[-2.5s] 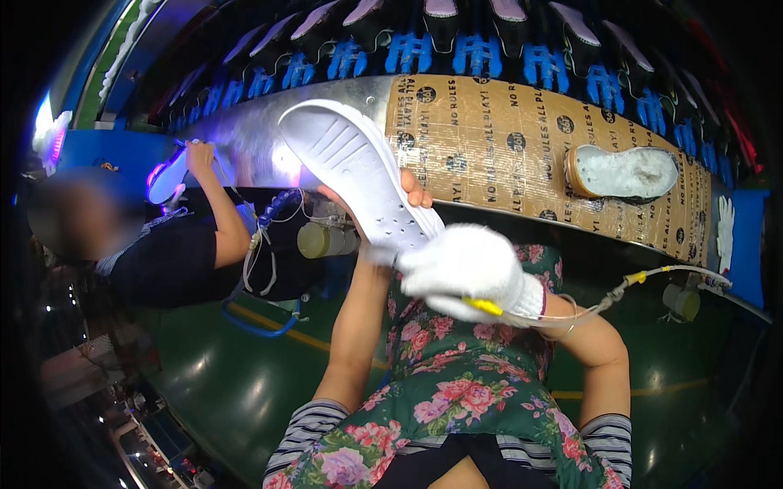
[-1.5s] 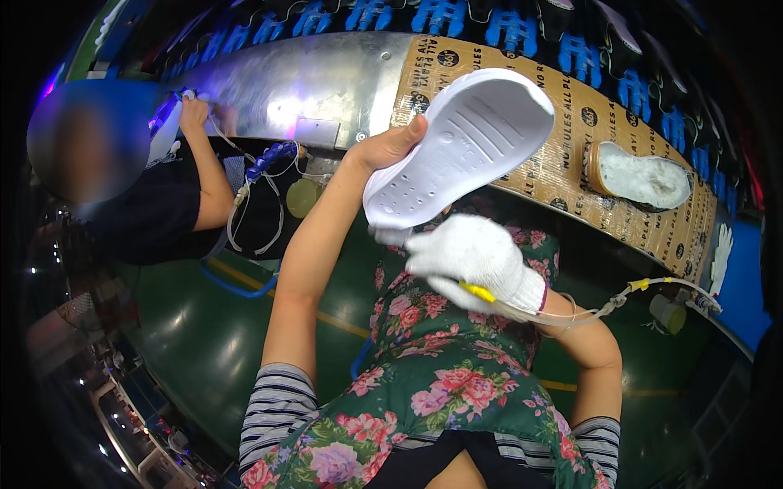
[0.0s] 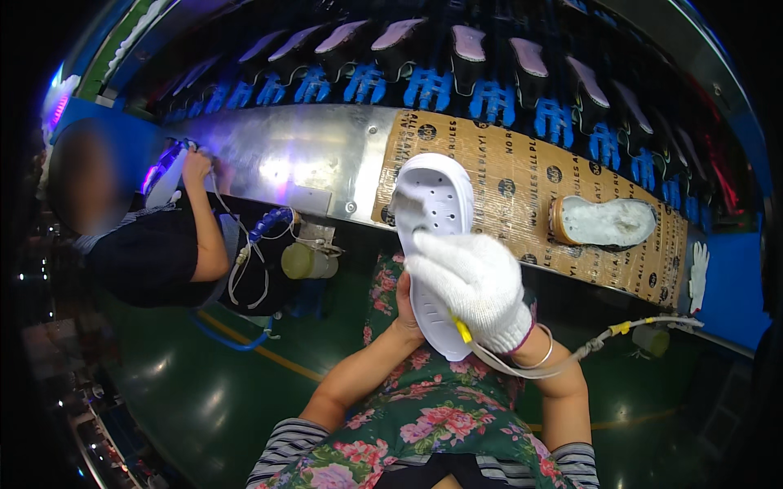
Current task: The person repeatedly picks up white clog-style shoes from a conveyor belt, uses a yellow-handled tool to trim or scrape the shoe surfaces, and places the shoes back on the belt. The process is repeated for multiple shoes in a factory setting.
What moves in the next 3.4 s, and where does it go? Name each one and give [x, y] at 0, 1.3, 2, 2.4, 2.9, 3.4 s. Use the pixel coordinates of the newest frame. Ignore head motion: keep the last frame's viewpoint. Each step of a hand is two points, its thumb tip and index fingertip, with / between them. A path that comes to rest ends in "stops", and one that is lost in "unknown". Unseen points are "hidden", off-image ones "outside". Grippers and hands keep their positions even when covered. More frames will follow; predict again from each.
yellow-handled brush with hose: [438, 275] [437, 303] [445, 322] [444, 331] [448, 300] [479, 266]
white clog-style shoe sole: [436, 251] [381, 191] [471, 190] [483, 210] [480, 186] [446, 207]
left hand: [400, 269]/[444, 251] [339, 213]/[412, 179] [365, 192]/[478, 212] [383, 191]/[480, 199] [370, 187]/[472, 189] [393, 200]/[450, 193]
right hand: [432, 279]/[414, 262] [425, 309]/[413, 300] [434, 330]/[423, 323] [436, 341]/[422, 327] [432, 305]/[427, 298] [464, 271]/[462, 260]

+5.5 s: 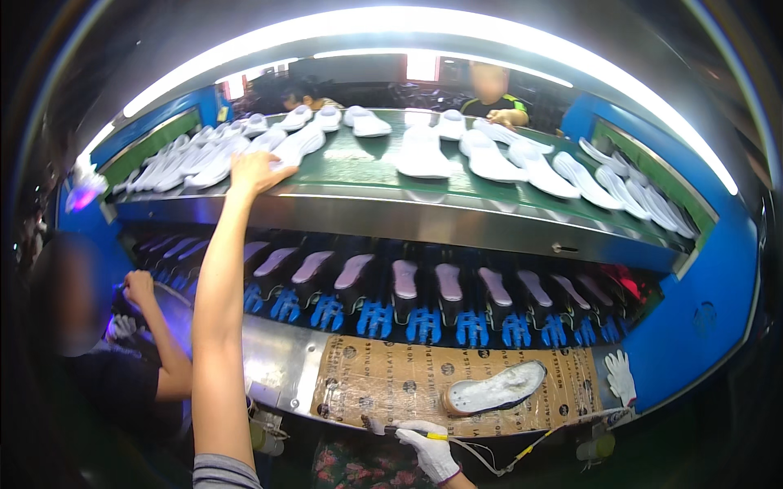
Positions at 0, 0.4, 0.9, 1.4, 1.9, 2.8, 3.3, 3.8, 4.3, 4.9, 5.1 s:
yellow-handled brush with hose: [406, 430] [425, 417] [386, 433] [372, 435] [351, 451] [343, 461] [353, 469] [347, 479] [349, 481] [385, 428] [383, 430]
white clog-style shoe sole: [294, 147] [268, 186] [348, 455] [346, 443] [348, 443] [316, 420] [296, 406] [314, 396] [354, 415] [325, 370] [306, 400]
left hand: [293, 173]/[277, 162] [236, 213]/[221, 203] [326, 401]/[334, 402] [305, 432]/[365, 431] [310, 430]/[356, 417] [273, 412]/[339, 414] [255, 403]/[314, 389] [268, 390]/[340, 388] [315, 397]/[366, 410] [307, 359]/[345, 357] [280, 389]/[302, 372]
right hand: [400, 433]/[398, 426] [419, 419]/[419, 412] [386, 446]/[385, 436] [365, 444]/[362, 433] [349, 456]/[336, 442] [339, 469]/[329, 458] [344, 471]/[333, 464] [342, 483]/[330, 475] [345, 485]/[333, 478] [379, 434]/[379, 424] [379, 433]/[379, 423]

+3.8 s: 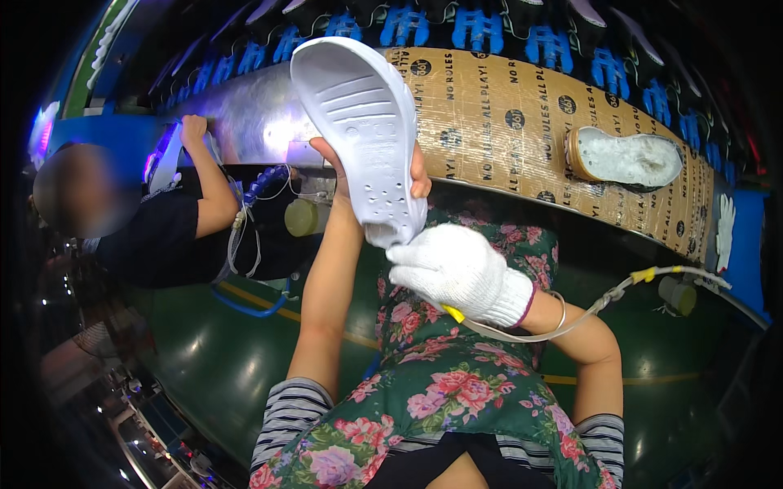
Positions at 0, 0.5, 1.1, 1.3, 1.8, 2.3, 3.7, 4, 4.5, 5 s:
yellow-handled brush with hose: [422, 276] [425, 279] [481, 187] [478, 189] [470, 186] [444, 217] [464, 235] [459, 265] [456, 254] [466, 245]
white clog-style shoe sole: [367, 141] [433, 163] [381, 99] [360, 150] [425, 185] [444, 186] [396, 120] [418, 114] [495, 134] [459, 101]
left hand: [295, 152]/[408, 121] [367, 142]/[451, 155] [354, 89]/[413, 77] [322, 144]/[353, 111] [374, 207]/[442, 180] [406, 208]/[460, 183] [336, 151]/[428, 112] [334, 146]/[455, 136] [364, 131]/[476, 122] [345, 116]/[469, 107]
right hand: [415, 282]/[398, 274] [419, 284]/[403, 279] [472, 195]/[472, 179] [471, 193]/[472, 177] [456, 201]/[455, 180] [443, 221]/[421, 196] [444, 244]/[432, 234] [446, 275]/[436, 267] [447, 272]/[429, 261] [442, 253]/[439, 244]

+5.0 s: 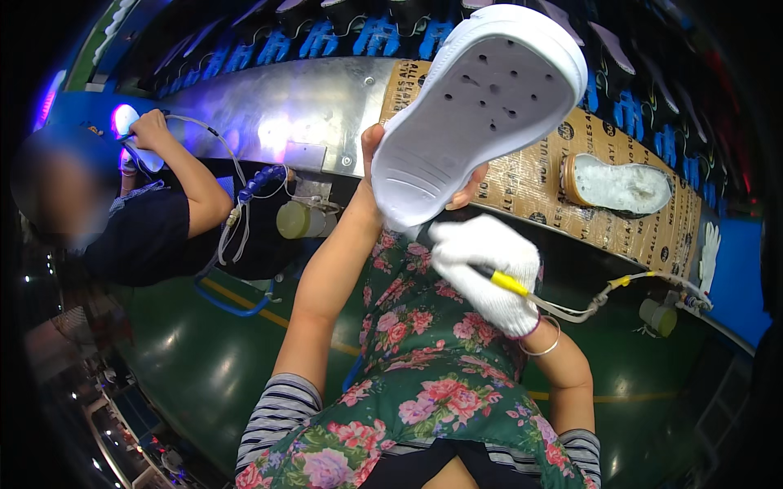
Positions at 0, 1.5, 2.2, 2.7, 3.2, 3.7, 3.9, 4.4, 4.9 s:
yellow-handled brush with hose: [462, 259] [535, 216] [519, 224] [563, 193] [447, 245] [462, 215] [427, 228] [432, 244] [420, 253]
white clog-style shoe sole: hidden hidden hidden outside [441, 258] [427, 227] [436, 231] [405, 217] [379, 200]
right hand: [438, 265]/[437, 256] [524, 220]/[524, 207] [511, 225]/[512, 213] [557, 196]/[562, 182] [435, 255]/[431, 240] [444, 214]/[432, 190] [424, 239]/[407, 221] [424, 252]/[412, 236] [412, 263]/[400, 254]

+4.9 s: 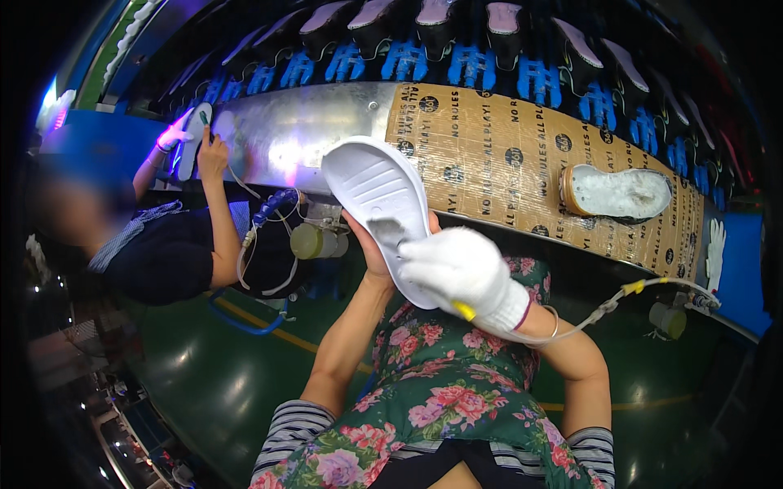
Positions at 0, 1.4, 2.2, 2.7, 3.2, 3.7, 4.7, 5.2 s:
yellow-handled brush with hose: [426, 271] [419, 312] [461, 220] [466, 227] [456, 234] [431, 252] [431, 304] [443, 300]
white clog-style shoe sole: [387, 222] [433, 212] [388, 224] [431, 224] [432, 232] [413, 199] [396, 166] [469, 179]
left hand: [331, 217]/[411, 193] [384, 186]/[448, 199] [328, 214]/[386, 192] [376, 233]/[442, 211] [392, 245]/[442, 219] [370, 224]/[429, 192] [331, 198]/[429, 174] [359, 175]/[461, 174]
right hand: [419, 281]/[406, 273] [419, 315]/[400, 309] [459, 223]/[456, 209] [454, 235]/[447, 218] [448, 248]/[434, 229] [421, 256]/[416, 241] [427, 310]/[417, 302] [433, 310]/[424, 301]

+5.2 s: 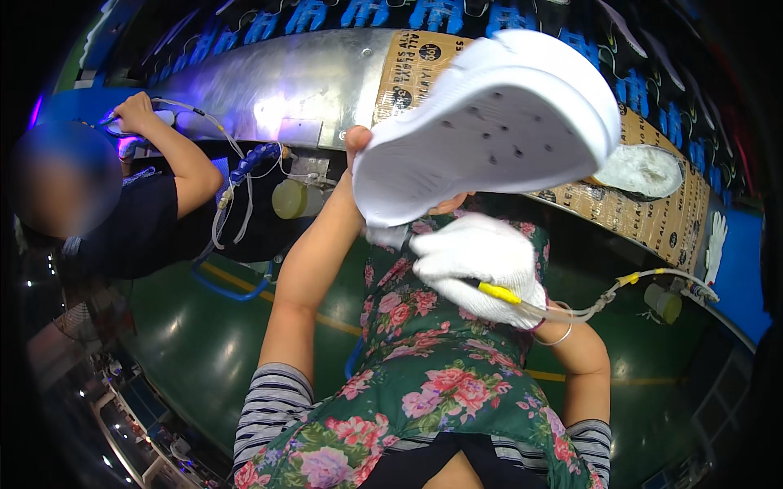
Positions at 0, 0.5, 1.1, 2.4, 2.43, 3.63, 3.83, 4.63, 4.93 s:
yellow-handled brush with hose: [443, 267] [434, 255] [501, 185] [506, 196] [504, 197] [485, 199] [459, 208] [428, 230] [413, 235]
white clog-style shoe sole: [477, 132] [490, 140] [461, 126] hidden hidden hidden hidden hidden hidden
white clog-style shoe sole: hidden hidden hidden hidden hidden [387, 209] [432, 243] [428, 211] [419, 208]
left hand: [350, 120]/[468, 126] [370, 112]/[479, 117] [388, 114]/[469, 116] unknown
right hand: [431, 277]/[422, 268] [430, 276]/[413, 267] [487, 192]/[487, 177] [495, 200]/[494, 187] [492, 201]/[492, 188] [470, 221]/[475, 197] [448, 225]/[446, 210] [424, 232]/[407, 218] [413, 244]/[392, 226]

